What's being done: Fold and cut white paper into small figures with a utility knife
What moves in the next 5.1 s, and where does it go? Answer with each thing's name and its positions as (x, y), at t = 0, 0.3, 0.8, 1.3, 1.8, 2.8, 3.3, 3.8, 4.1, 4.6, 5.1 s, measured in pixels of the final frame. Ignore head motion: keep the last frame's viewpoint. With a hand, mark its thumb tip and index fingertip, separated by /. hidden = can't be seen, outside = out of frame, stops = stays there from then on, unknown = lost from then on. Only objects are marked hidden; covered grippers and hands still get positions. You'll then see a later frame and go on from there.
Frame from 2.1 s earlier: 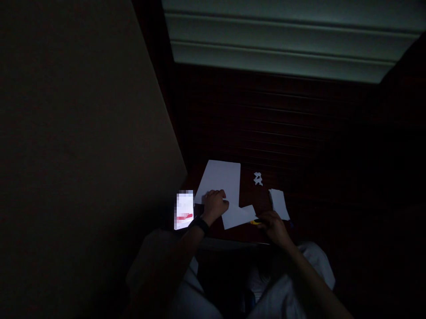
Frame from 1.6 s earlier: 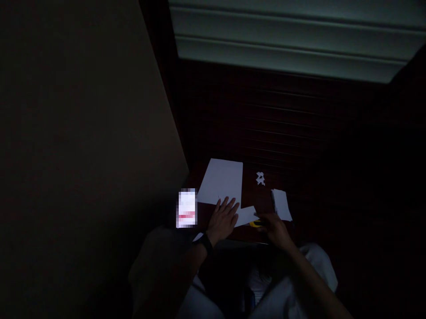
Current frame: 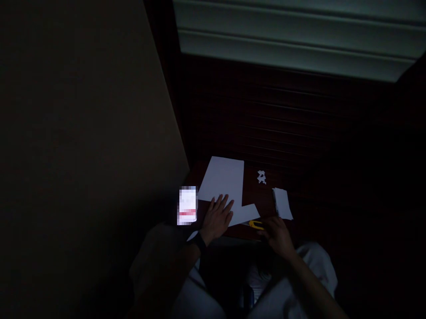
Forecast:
yellow utility knife: (257, 225) (254, 225) (256, 223) (254, 225) (255, 226) (255, 225) (263, 228) (265, 228) (272, 228) (273, 213) (278, 210)
folded white paper sheet: (236, 214) (236, 213) (238, 215) (239, 215) (238, 215) (238, 216) (238, 213) (237, 215) (240, 224) (238, 206) (245, 213)
left hand: (232, 213)/(235, 201) (234, 214)/(235, 201) (237, 221)/(240, 207) (238, 225)/(239, 207) (235, 220)/(239, 207) (237, 227)/(241, 213) (238, 231)/(245, 221) (236, 239)/(245, 227) (232, 238)/(242, 227) (222, 208)/(231, 202) (237, 224)/(237, 217)
right hand: (261, 230)/(260, 221) (260, 229)/(257, 220) (261, 228)/(258, 219) (260, 229)/(256, 221) (261, 229)/(258, 224) (260, 230)/(257, 222) (269, 233)/(265, 225) (271, 233)/(268, 225) (278, 232)/(276, 225) (273, 218)/(269, 219) (266, 216)/(269, 208)

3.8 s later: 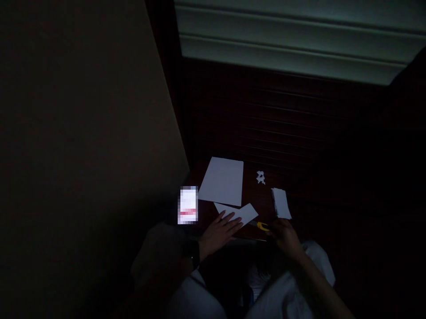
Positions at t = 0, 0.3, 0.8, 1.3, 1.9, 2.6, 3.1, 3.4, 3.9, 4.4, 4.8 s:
yellow utility knife: (264, 228) (270, 228) (271, 212) (276, 209) (264, 221) (258, 220) (257, 222) (256, 225) (257, 228) stops
folded white paper sheet: (236, 214) (240, 223) (238, 206) (244, 212) (236, 211) (245, 220) (239, 217) stops
left hand: (236, 238)/(244, 226) (231, 236)/(241, 226) (222, 207)/(231, 201) (236, 223)/(237, 217) (235, 219)/(234, 220) (245, 221)/(250, 213) (240, 220)/(240, 206) (241, 220)/(247, 210) (241, 217)/(249, 209) stops
right hand: (269, 232)/(267, 224) (276, 231)/(274, 225) (271, 218)/(267, 219) (265, 215)/(268, 207) (269, 231)/(268, 219) (264, 225)/(260, 216) (262, 226)/(258, 216) (261, 229)/(257, 219) (262, 232)/(257, 221) stops

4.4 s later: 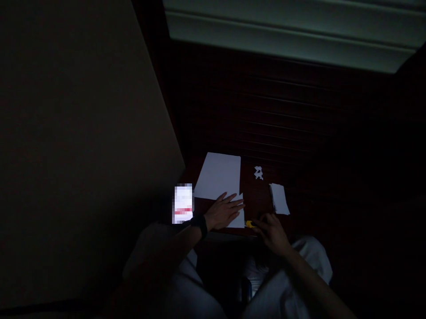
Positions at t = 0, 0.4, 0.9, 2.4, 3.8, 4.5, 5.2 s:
yellow utility knife: (253, 225) (253, 227) (253, 227) (251, 236) (258, 203) (265, 206) (265, 206)
rectangular white paper strip: hidden hidden hidden hidden (225, 213) (235, 216) (281, 196)
left hand: (239, 214)/(247, 207) (239, 214)/(248, 206) (239, 214)/(247, 206) (238, 214)/(246, 206) (222, 224)/(227, 216) (229, 215)/(234, 209) (228, 238)/(233, 222)
right hand: (257, 228)/(252, 218) (259, 231)/(253, 220) (260, 232)/(253, 221) (258, 241)/(251, 229) (257, 208)/(262, 206) (243, 223)/(240, 222) (287, 202)/(288, 205)

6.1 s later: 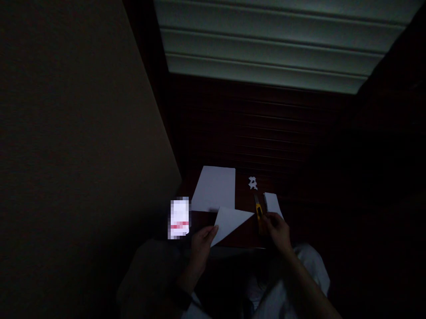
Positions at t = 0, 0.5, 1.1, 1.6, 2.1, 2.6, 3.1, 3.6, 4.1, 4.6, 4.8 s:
folded white paper sheet: (230, 222) (234, 223) (234, 222) (234, 224) (242, 224) (238, 221) (235, 222) (236, 223) (230, 225) (226, 228) (227, 229)
left hand: (218, 230)/(218, 229) (225, 219)/(233, 218) (223, 218)/(233, 221) (224, 221)/(231, 221) (235, 235)/(233, 227) (233, 234)/(233, 225) (234, 240)/(234, 223) (233, 236)/(233, 222) (217, 222)/(219, 220) (215, 226)/(218, 221) (221, 228)/(223, 225)
right hand: (267, 217)/(267, 215) (244, 220)/(242, 224) (244, 221)/(241, 222) (245, 220)/(241, 223) (251, 217)/(246, 216) (249, 220)/(246, 216) (247, 222)/(244, 216) (249, 220)/(244, 216) (246, 229)/(244, 215) (238, 231)/(236, 224) (239, 231)/(236, 225)

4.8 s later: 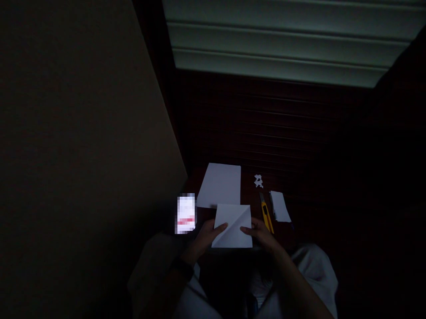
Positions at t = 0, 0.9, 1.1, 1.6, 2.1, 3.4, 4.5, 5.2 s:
folded white paper sheet: (232, 226) (237, 231) (236, 230) (237, 238) (235, 225) (239, 227) (238, 231) (238, 232)
left hand: (226, 225)/(228, 223) (231, 228)/(232, 222) (230, 227)/(231, 222) (228, 231)/(231, 225) (216, 210)/(222, 209) (232, 215)/(230, 204) (233, 213)/(231, 206) (234, 215)/(232, 211)
right hand: (244, 229)/(242, 223) (246, 230)/(243, 225) (246, 230)/(243, 225) (246, 232)/(242, 226) (248, 229)/(243, 221) (244, 219)/(241, 212) (239, 216)/(236, 217) (238, 218)/(236, 219)

